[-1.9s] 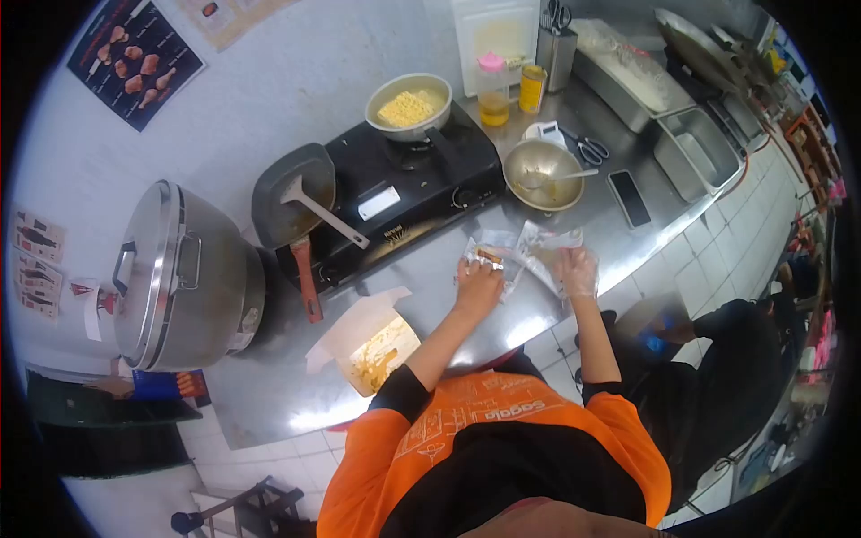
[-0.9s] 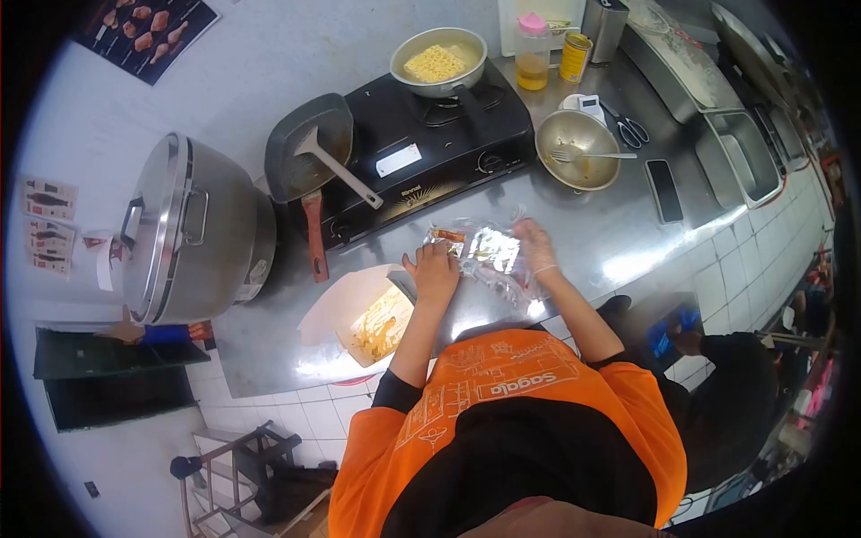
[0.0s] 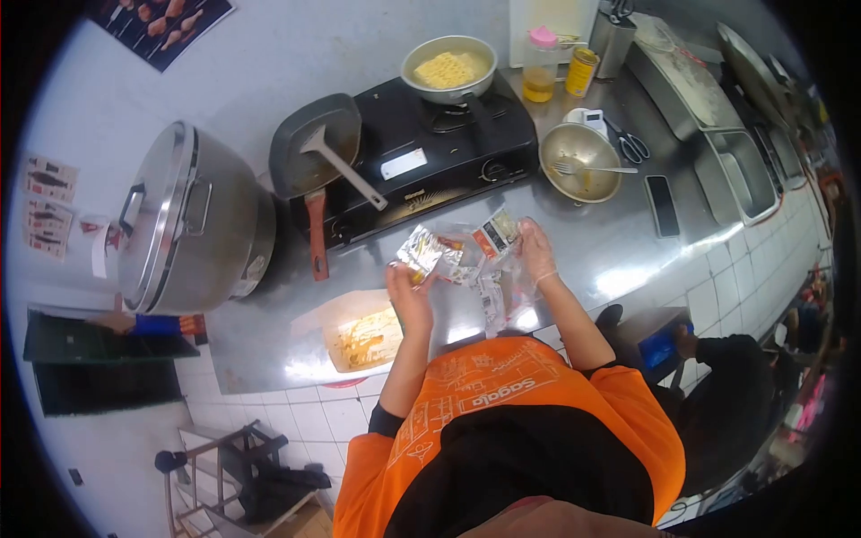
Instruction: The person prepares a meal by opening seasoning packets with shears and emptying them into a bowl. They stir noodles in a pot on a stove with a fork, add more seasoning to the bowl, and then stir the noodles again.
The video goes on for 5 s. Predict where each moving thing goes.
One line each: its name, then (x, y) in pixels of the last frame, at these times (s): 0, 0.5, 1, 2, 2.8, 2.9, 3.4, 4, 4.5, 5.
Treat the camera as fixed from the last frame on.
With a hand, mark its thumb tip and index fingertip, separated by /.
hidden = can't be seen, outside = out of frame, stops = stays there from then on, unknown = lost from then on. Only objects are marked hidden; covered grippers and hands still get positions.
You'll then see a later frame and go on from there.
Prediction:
steel mixing bowl: (580, 163) (575, 172) (536, 237) stops
metal fork: (593, 169) (593, 169) (593, 169) (593, 169) (593, 169) (593, 169) (593, 169) (593, 169) (593, 169) (535, 232)
silver and gold foil seasoning packets: (420, 252) (460, 249) (485, 259) (432, 284) (414, 282) (410, 278) (441, 287) (536, 291) (462, 300) (438, 292)
small orange and white sachet: (495, 234) (530, 228) hidden hidden hidden hidden hidden hidden hidden hidden
left hand: (397, 263)/(406, 258) (463, 256)/(453, 243) (482, 257)/(475, 243) (430, 283)/(414, 268) (398, 290)/(396, 281) (401, 286)/(401, 274) (434, 277)/(419, 258) (428, 280)/(439, 255) (453, 282)/(459, 267) (433, 292)/(426, 274)
right hand: (527, 219)/(511, 224) (588, 200)/(609, 191) (623, 206)/(623, 206) (481, 243)/(472, 236) (435, 263)/(431, 251) (432, 285)/(424, 273) (451, 280)/(463, 272) (517, 281)/(506, 277) (525, 253)/(534, 244) (556, 199)/(560, 207)

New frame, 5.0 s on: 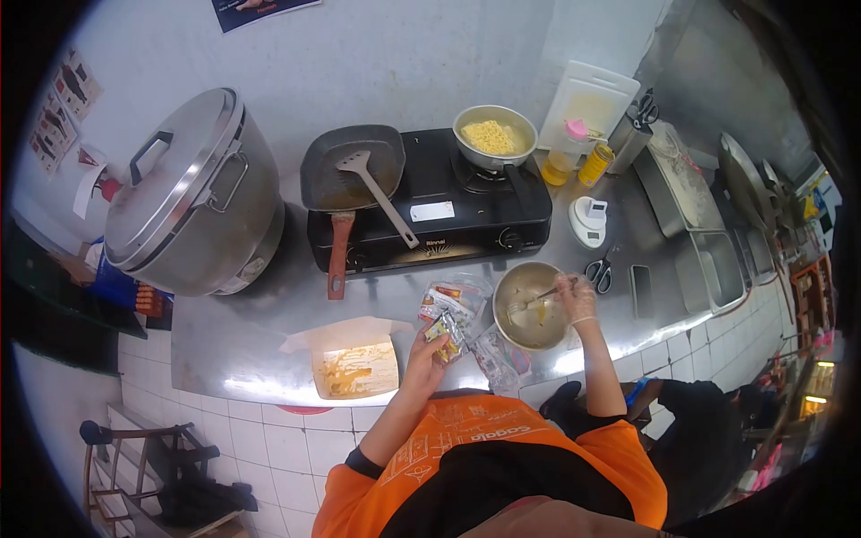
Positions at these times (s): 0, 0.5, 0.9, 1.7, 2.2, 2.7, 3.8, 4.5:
metal fork: (537, 299) (522, 122) (496, 133) (536, 147) (469, 217) (432, 211) (465, 280) (465, 280)
silver and gold foil seasoning packets: (447, 336) (424, 356) (416, 355) (416, 343) (442, 336) (448, 341) (417, 357) (407, 359)
left hand: (444, 334)/(436, 317) (424, 355)/(412, 338) (416, 354)/(404, 337) (413, 343)/(413, 332) (439, 334)/(441, 320) (446, 341)/(447, 328) (419, 355)/(417, 341) (407, 358)/(407, 348)
right hand: (564, 272)/(563, 280) (543, 102)/(545, 108) (519, 113)/(517, 120) (563, 156)/(558, 153) (513, 215)/(501, 218) (450, 245)/(463, 225) (489, 224)/(491, 223) (480, 211)/(482, 215)

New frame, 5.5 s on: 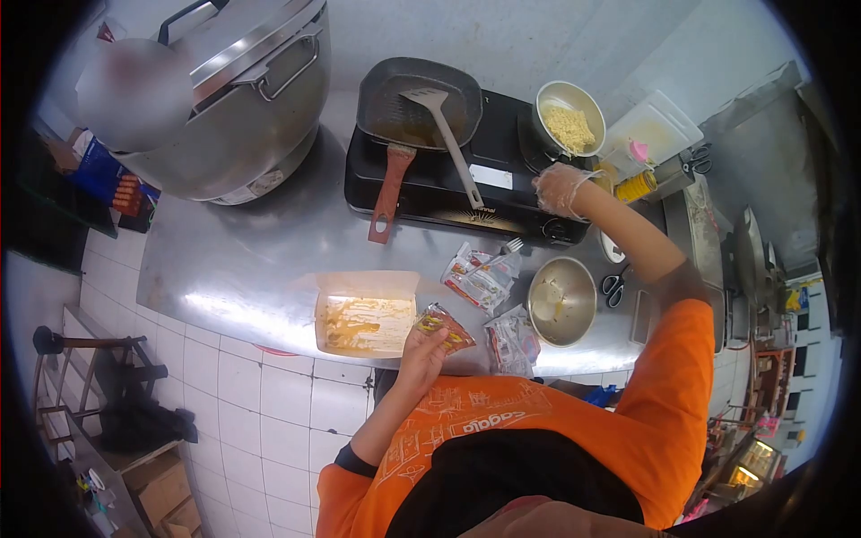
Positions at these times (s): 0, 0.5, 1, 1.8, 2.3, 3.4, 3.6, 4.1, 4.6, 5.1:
black-handled kitchen shears: (615, 286) (615, 286) (615, 286) (615, 286) (615, 286) (615, 286) (620, 284) (611, 323) (598, 359) (601, 357)
silver and gold foil seasoning packets: (445, 328) (450, 328) (452, 329) (462, 336) (473, 335) (476, 330) (500, 326) (529, 309) (576, 295) (586, 303)
left hand: (446, 328)/(446, 316) (451, 327)/(450, 314) (453, 328)/(454, 317) (464, 334)/(463, 322) (477, 334)/(476, 323) (481, 332)/(480, 316) (504, 330)/(503, 310) (531, 318)/(530, 300) (577, 309)/(574, 281) (590, 320)/(585, 283)
right hand: (542, 195)/(548, 192) (573, 208)/(574, 205) (571, 200)/(569, 193) (588, 205)/(597, 200) (586, 208)/(577, 210) (630, 267)/(629, 269) (618, 287)/(627, 290) (597, 334)/(598, 330) (574, 386)/(590, 378) (571, 376)/(586, 371)

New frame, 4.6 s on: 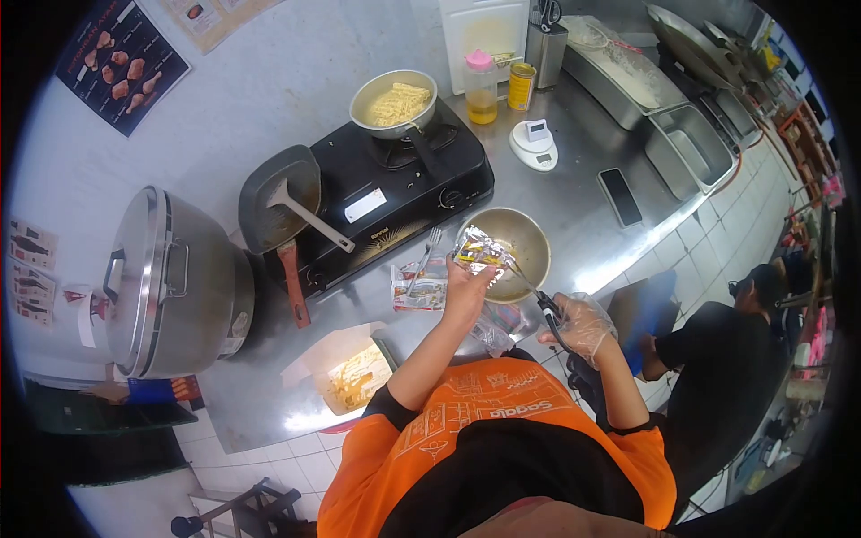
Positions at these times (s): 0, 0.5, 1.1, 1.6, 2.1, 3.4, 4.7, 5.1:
black-handled kitchen shears: (541, 299) (543, 295) (536, 295) (547, 305) (580, 272) stops
silver and gold foil seasoning packets: (484, 252) (501, 250) (497, 244) (492, 249) (486, 251) (498, 267) (500, 247) (500, 248)
left hand: (492, 265)/(474, 240) (514, 264)/(490, 232) (514, 264)/(487, 230) (505, 265)/(478, 233) (500, 265)/(469, 233) (497, 283)/(482, 246) (502, 253)/(494, 244) (501, 254)/(493, 244)
right hand: (534, 339)/(562, 315) (531, 329)/(555, 309) (521, 328)/(541, 297) (539, 330)/(555, 304) (570, 260)/(584, 251) (514, 256)/(522, 247) (507, 332)/(514, 329) (505, 325)/(515, 322)

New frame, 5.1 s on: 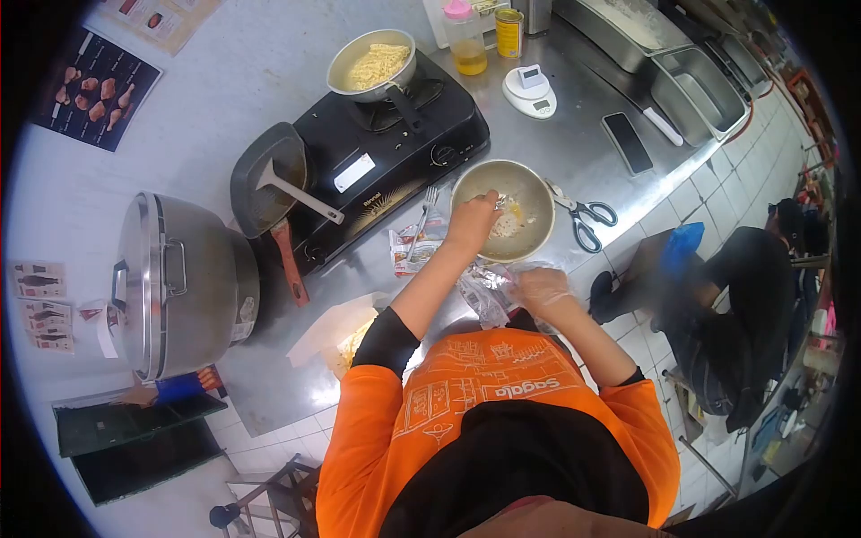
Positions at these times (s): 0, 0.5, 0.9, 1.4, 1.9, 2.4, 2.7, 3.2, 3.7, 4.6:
left hand: (501, 210)/(491, 200) (499, 212)/(490, 204) (494, 209)/(491, 208) (492, 210)/(486, 208) (485, 204)/(477, 203) (494, 205)/(492, 191) (491, 202)/(493, 187) (489, 196)/(492, 185) (496, 199)/(493, 195) (500, 199)/(493, 197)
right hand: (510, 286)/(521, 281) (516, 204)/(516, 193) (514, 203)/(514, 198) (527, 204)/(518, 191) (500, 212)/(497, 183) (509, 196)/(514, 191) (511, 196)/(512, 185) (510, 196)/(513, 191) (506, 197)/(507, 192) (511, 196)/(515, 193)

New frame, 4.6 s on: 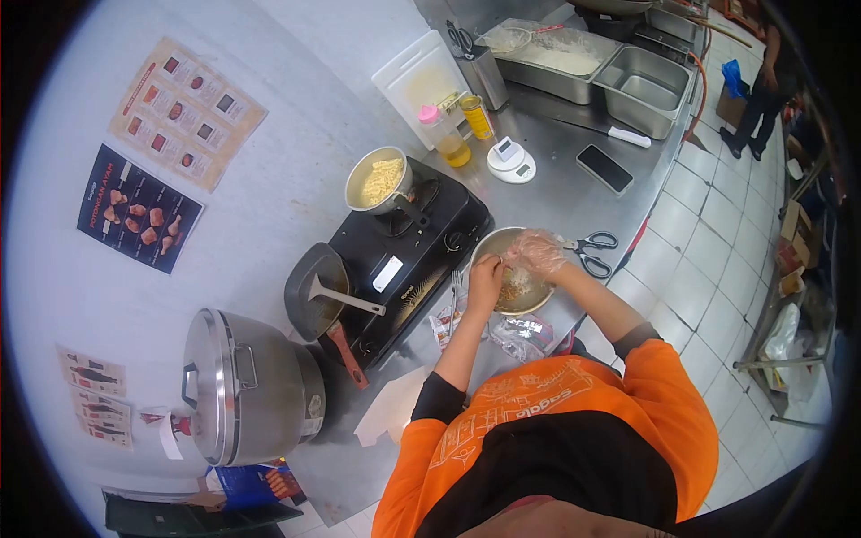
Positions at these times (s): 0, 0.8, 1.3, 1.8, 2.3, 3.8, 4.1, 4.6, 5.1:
left hand: (504, 260)/(499, 260) (507, 260)/(508, 256) (505, 264)/(505, 261) (502, 259)/(500, 256) (510, 266)/(512, 263) (523, 252)/(517, 255) (516, 257)/(512, 259) (500, 262)/(506, 251) (507, 261)/(503, 260)
right hand: (514, 255)/(518, 252) (515, 262)/(522, 258) (512, 261)/(519, 259) (518, 254)/(517, 245) (528, 255)/(530, 253) (523, 276)/(533, 267) (536, 265)/(540, 260) (535, 250)/(532, 246) (529, 254)/(525, 247)

